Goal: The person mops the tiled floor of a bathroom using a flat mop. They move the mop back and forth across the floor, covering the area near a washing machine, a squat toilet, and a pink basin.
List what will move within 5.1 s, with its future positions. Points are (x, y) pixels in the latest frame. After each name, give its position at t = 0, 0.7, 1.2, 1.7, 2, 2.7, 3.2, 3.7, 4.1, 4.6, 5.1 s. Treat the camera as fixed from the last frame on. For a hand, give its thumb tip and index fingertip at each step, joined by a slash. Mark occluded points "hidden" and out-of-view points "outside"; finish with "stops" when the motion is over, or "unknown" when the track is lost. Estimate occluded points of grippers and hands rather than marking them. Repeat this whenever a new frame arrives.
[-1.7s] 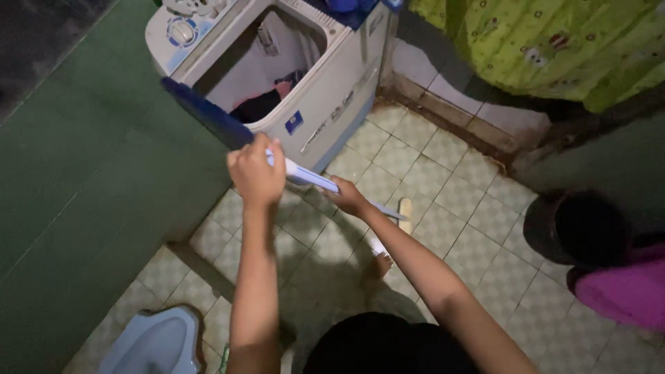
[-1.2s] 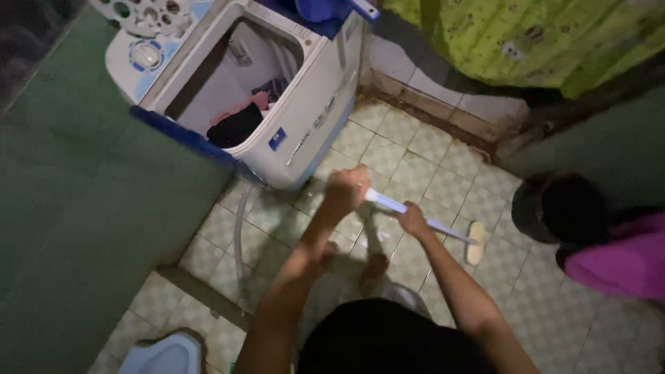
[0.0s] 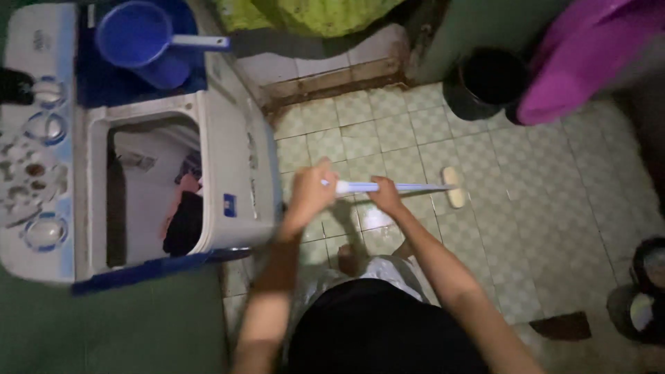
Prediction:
long-handled mop with lavender pole and cream head: (393, 187) (332, 170) (489, 230) (547, 235) (575, 220) (621, 233) (616, 107) (656, 106) outside outside (584, 240)
left hand: (331, 175)/(330, 175) (257, 117)/(247, 136) (455, 189)/(447, 193) (536, 200)/(521, 197) (600, 162)/(577, 186) (632, 190)/(620, 188) (638, 40)/(625, 50) outside/(651, 63) outside outside (608, 286)/(623, 302)
right hand: (367, 191)/(370, 188) (310, 174)/(312, 171) (452, 222)/(454, 221) (497, 229)/(497, 222) (509, 211)/(514, 207) (553, 221)/(555, 215) (549, 117)/(552, 115) (580, 128)/(578, 124) (594, 107)/(592, 106) (602, 159)/(607, 157) (526, 251)/(515, 247)

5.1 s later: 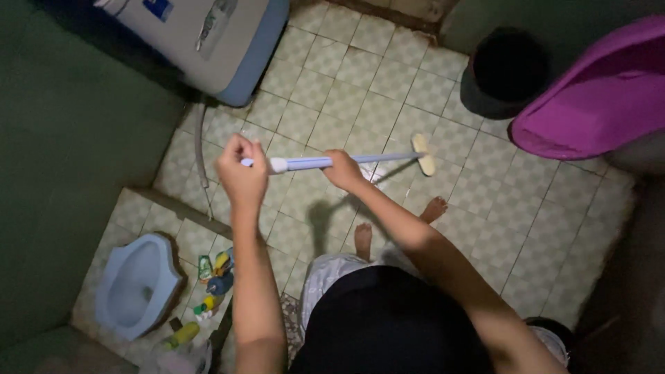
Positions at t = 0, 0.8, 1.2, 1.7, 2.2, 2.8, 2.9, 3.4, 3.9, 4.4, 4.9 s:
long-handled mop with lavender pole and cream head: (339, 161) (504, 247) (431, 231) (490, 256) (347, 232) (280, 229) (331, 242) (337, 248) (405, 297) (366, 300) (277, 317)
left hand: (255, 142)/(252, 157) (457, 225)/(452, 224) (381, 210)/(373, 220) (438, 244)/(433, 238) (270, 219)/(261, 208) (186, 206)/(185, 214) (252, 223)/(253, 226) (263, 215)/(262, 218) (344, 275)/(345, 276) (285, 304)/(282, 307) (169, 347)/(167, 362)
right hand: (323, 168)/(319, 161) (467, 234)/(467, 232) (395, 225)/(397, 205) (452, 244)/(456, 241) (328, 232)/(329, 227) (275, 227)/(280, 215) (324, 235)/(328, 226) (323, 237)/(329, 226) (386, 277)/(389, 273) (346, 285)/(348, 283) (275, 301)/(274, 298)

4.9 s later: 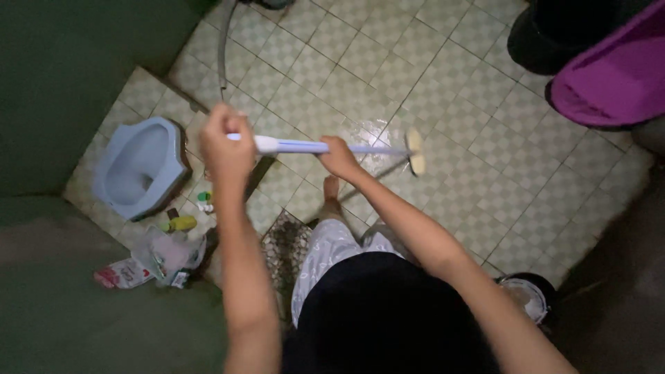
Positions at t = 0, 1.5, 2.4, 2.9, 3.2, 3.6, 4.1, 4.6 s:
long-handled mop with lavender pole and cream head: (332, 148) (281, 97) (273, 77) (362, 144) (302, 112) (369, 157) (251, 77) (230, 60)
left hand: (239, 114)/(234, 129) (203, 50)/(202, 56) outside/(190, 0) (298, 88)/(291, 88) (208, 26)/(198, 50) (302, 110)/(295, 112) (151, 10)/(141, 11) outside
right hand: (318, 154)/(319, 151) (285, 110)/(290, 107) (278, 92)/(283, 86) (352, 146)/(353, 143) (290, 122)/(294, 108) (359, 159)/(363, 151) (245, 85)/(254, 76) (235, 72)/(244, 62)

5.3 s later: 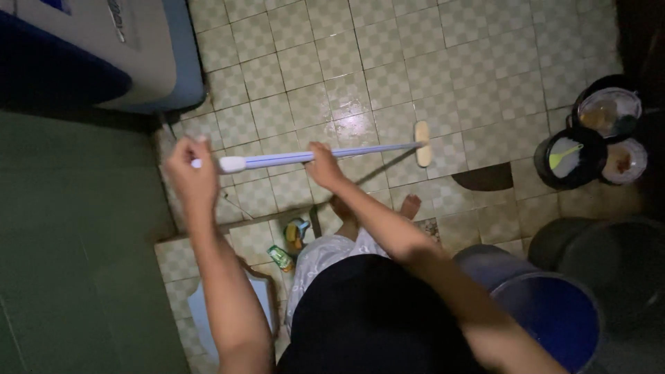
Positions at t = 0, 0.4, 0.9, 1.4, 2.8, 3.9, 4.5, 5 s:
long-handled mop with lavender pole and cream head: (316, 156) (409, 157) (337, 161) (382, 152) (297, 92) (159, 97) (186, 214) (289, 162)
left hand: (201, 140)/(202, 158) (336, 150)/(330, 162) (227, 154)/(230, 163) (298, 141)/(296, 146) (206, 114)/(203, 123) (124, 158)/(130, 166) (52, 284)/(63, 288) (178, 190)/(186, 194)
right hand: (307, 164)/(307, 155) (391, 165)/(393, 162) (325, 173)/(326, 163) (365, 161)/(368, 157) (312, 106)/(312, 104) (202, 119)/(192, 115) (206, 217)/(206, 213) (291, 166)/(293, 164)

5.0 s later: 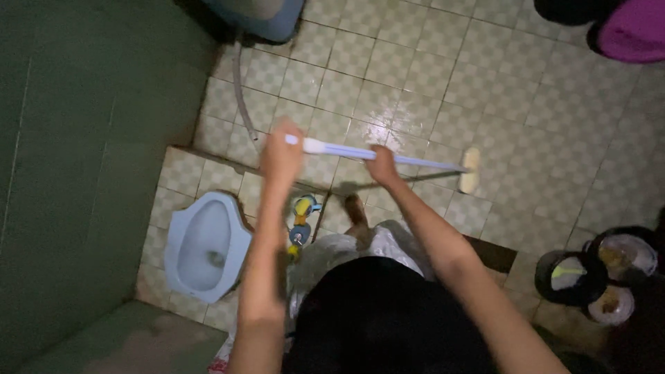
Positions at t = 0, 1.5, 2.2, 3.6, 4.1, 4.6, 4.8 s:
long-handled mop with lavender pole and cream head: (382, 157) (540, 202) (371, 21) outside (280, 10) (215, 92) (294, 48)
left hand: (296, 132)/(297, 138) (531, 154)/(518, 153) outside outside (184, 13)/(188, 33) (71, 81)/(83, 100) (187, 32)/(192, 45)
right hand: (365, 158)/(367, 156) (496, 187)/(499, 185) (352, 50)/(355, 45) outside (273, 50)/(280, 49) (228, 124)/(234, 117) (291, 77)/(296, 73)

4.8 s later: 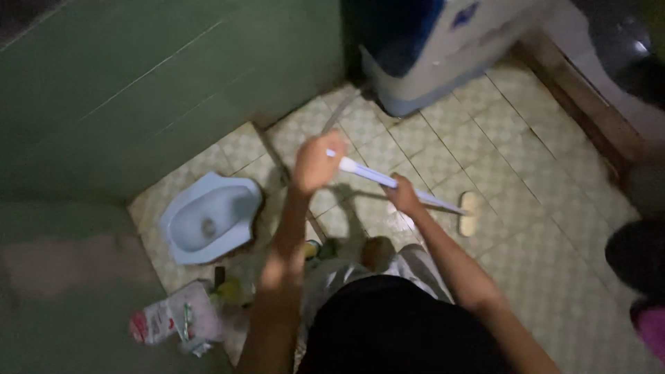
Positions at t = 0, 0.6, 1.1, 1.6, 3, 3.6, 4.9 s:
long-handled mop with lavender pole and cream head: (401, 187) (389, 171) (540, 336) outside (658, 368) (587, 370) outside
left hand: (341, 145)/(337, 152) (333, 100)/(326, 110) (582, 296)/(568, 288) (656, 357)/(644, 352) outside outside outside
right hand: (381, 186)/(387, 186) (368, 175)/(370, 168) (499, 300)/(508, 298) (525, 332)/(531, 331) (613, 325)/(616, 332) (543, 321)/(549, 332) (550, 338)/(555, 343)

